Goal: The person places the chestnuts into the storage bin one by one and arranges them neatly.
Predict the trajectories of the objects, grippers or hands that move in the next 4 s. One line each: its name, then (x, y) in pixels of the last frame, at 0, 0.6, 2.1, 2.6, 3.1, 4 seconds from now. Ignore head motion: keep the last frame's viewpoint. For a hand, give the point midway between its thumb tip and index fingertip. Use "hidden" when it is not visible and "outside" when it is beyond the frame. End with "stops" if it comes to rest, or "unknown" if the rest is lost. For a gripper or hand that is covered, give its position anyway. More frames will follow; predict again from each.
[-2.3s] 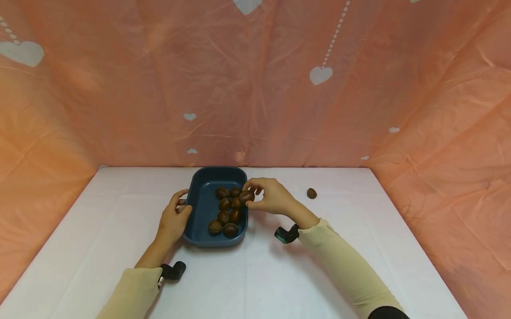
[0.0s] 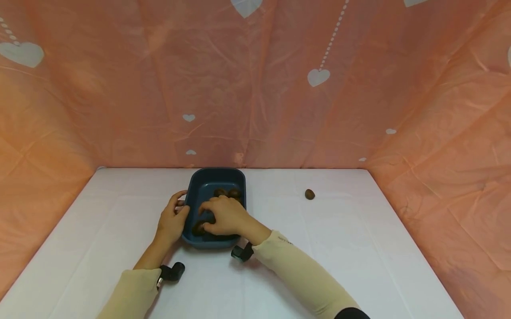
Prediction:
brown chestnut: (310, 194) (310, 194) (308, 193) (307, 191) (292, 183) (256, 184)
right hand: (199, 220) (235, 197) (303, 194) (303, 195) (287, 186) (249, 187)

